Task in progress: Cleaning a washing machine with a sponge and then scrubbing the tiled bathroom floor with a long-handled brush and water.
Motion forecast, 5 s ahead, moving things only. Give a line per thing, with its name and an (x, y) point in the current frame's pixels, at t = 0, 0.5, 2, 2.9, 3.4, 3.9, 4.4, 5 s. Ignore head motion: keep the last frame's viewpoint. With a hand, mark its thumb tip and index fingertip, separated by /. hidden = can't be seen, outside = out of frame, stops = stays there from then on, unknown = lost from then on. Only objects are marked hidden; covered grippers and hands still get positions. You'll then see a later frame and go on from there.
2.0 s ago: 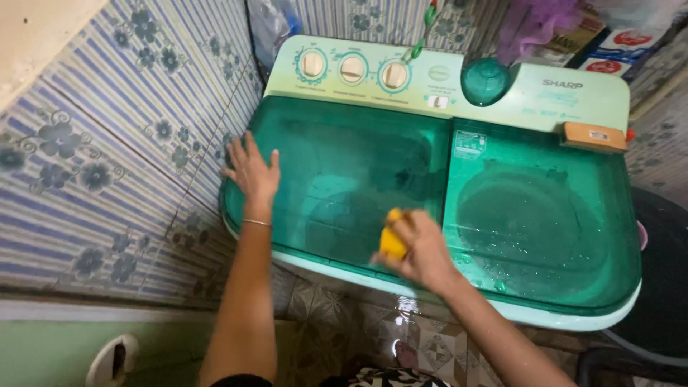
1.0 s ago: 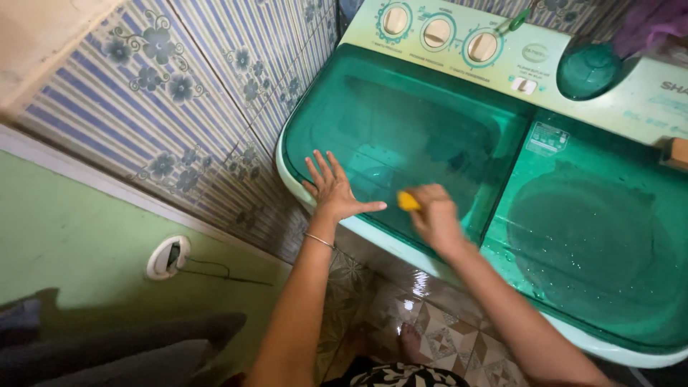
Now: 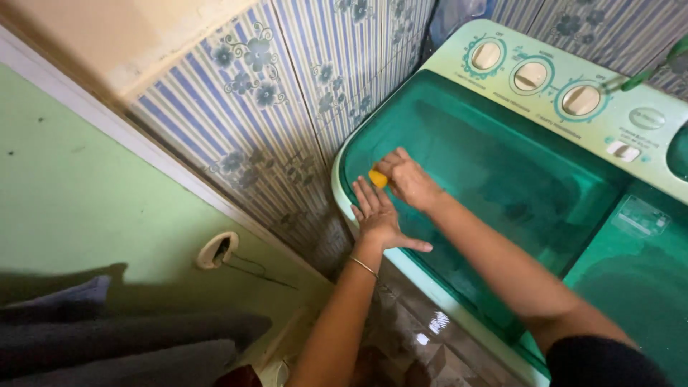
yellow sponge: (378, 178) (376, 166) (373, 156) (381, 153) (413, 110) (418, 103) (376, 159) (390, 149)
right hand: (390, 175)/(375, 162) (386, 166)/(378, 159) (387, 162)/(375, 151) (389, 157)/(378, 147) (427, 117)/(424, 104) (426, 106)/(424, 100) (387, 162)/(377, 152) (380, 151)/(389, 140)

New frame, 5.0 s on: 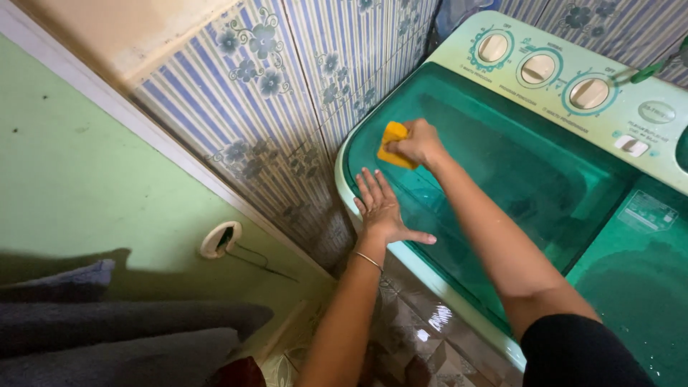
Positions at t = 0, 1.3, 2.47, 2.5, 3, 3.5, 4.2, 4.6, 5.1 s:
yellow sponge: (397, 146) (384, 130) (417, 117) (416, 116) (384, 160) (391, 146) (376, 147) stops
left hand: (432, 244)/(373, 171) (422, 231)/(378, 169) (433, 242)/(373, 169) (434, 241)/(373, 168) (434, 242)/(374, 169) (433, 242)/(372, 169) (423, 237)/(372, 170) (411, 230)/(372, 171) (423, 238)/(371, 171)
right hand: (386, 148)/(396, 138) (386, 133)/(391, 126) (410, 109)/(424, 106) (409, 109)/(425, 105) (394, 162)/(378, 150) (380, 143)/(388, 137) (371, 148)/(382, 139) stops

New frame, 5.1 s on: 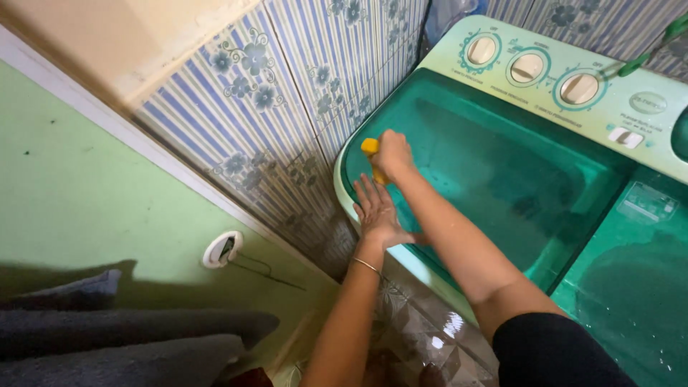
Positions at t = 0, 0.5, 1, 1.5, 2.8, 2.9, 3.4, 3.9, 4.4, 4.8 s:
yellow sponge: (373, 155) (375, 150) (398, 143) (375, 150) (463, 105) (515, 130) (441, 110) (577, 224) (535, 327) (450, 294)
left hand: (428, 242)/(373, 177) (427, 242)/(374, 174) (436, 242)/(373, 173) (425, 242)/(373, 174) (434, 247)/(378, 177) (436, 248)/(380, 178) (445, 247)/(388, 176) (439, 230)/(387, 180) (396, 223)/(381, 202) (414, 246)/(400, 220)
right hand: (372, 155)/(383, 147) (375, 156)/(381, 146) (392, 140)/(401, 132) (378, 148)/(380, 142) (459, 111)/(466, 96) (512, 137)/(518, 125) (440, 118)/(449, 100) (563, 233)/(577, 216) (533, 346)/(528, 335) (431, 319)/(439, 286)

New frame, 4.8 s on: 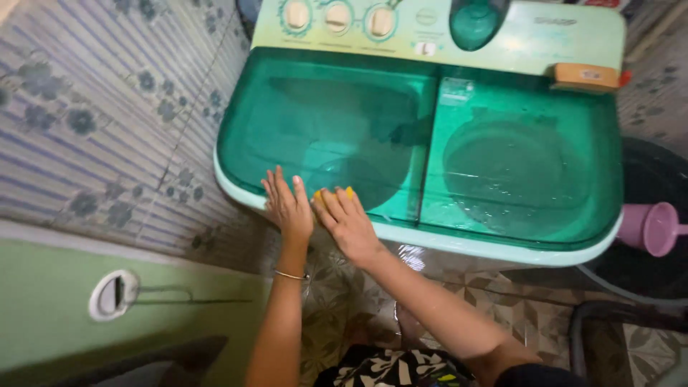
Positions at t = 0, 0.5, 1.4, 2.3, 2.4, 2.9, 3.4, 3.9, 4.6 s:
yellow sponge: (333, 196) (583, 171) (520, 80) (501, 138) (522, 91) (383, 115) (285, 86) (289, 87) (375, 54)
left hand: (296, 180)/(277, 167) (430, 189)/(405, 152) (500, 166)/(462, 127) (409, 143)/(387, 128) (387, 149)/(362, 134) (312, 128)/(304, 124) (315, 122)/(272, 113) (318, 125)/(276, 114) (302, 120)/(271, 109)
right hand: (331, 223)/(321, 194) (576, 180)/(583, 167) (484, 103)/(485, 83) (478, 165)/(465, 158) (503, 113)/(489, 101) (379, 139)/(368, 135) (296, 115)/(285, 107) (294, 117)/(290, 112) (374, 85)/(379, 53)

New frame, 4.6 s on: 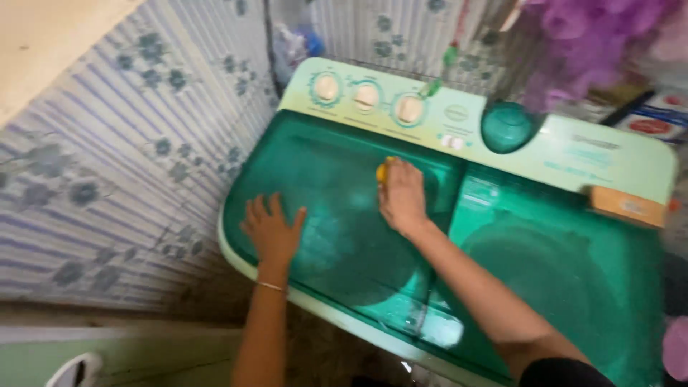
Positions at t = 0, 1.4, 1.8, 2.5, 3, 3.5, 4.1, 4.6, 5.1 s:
yellow sponge: (384, 173) (354, 238) (513, 315) (676, 260) (678, 274) (678, 274) (575, 291) (562, 269) (560, 263)
wooden hand scrub brush: (627, 205) (627, 205) (627, 205) (627, 205) (619, 208) (504, 215) (490, 222) (501, 236) (501, 241)
left hand: (302, 211)/(274, 194) (248, 216)/(246, 203) (398, 218)/(391, 202) (525, 270)/(496, 232) (532, 271)/(502, 233) (529, 276)/(500, 234) (494, 243)/(497, 217) (513, 262)/(516, 237) (523, 294)/(528, 260)
right hand: (381, 188)/(391, 159) (349, 247)/(344, 235) (503, 306)/(493, 298) (618, 263)/(633, 241) (640, 220)/(645, 202) (548, 232)/(577, 201) (514, 291)/(544, 259) (539, 277)/(585, 258) (542, 318)/(592, 310)

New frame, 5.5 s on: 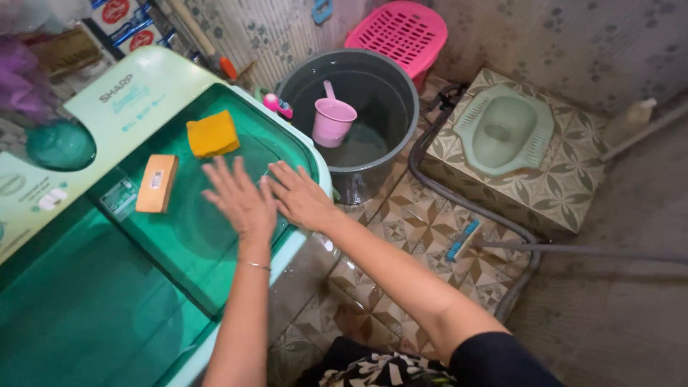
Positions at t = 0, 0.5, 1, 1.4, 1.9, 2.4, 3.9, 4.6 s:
green water hose: (259, 92) (259, 92) (259, 92) (277, 70) (270, 74) (307, 107) (342, 137) (320, 158)
left hand: (264, 178)/(231, 160) (280, 151)/(268, 131) (274, 103)/(260, 81) (283, 92)/(264, 71) (282, 85)/(264, 66) (278, 88)/(262, 69) (354, 153)/(345, 137) (315, 179)/(310, 169)
right hand: (274, 204)/(265, 176) (328, 148)/(331, 139) (312, 127)/(317, 122) (256, 66)/(253, 56) (251, 76)/(254, 71) (284, 40)/(281, 34) (356, 112)/(329, 116) (316, 120)/(311, 127)

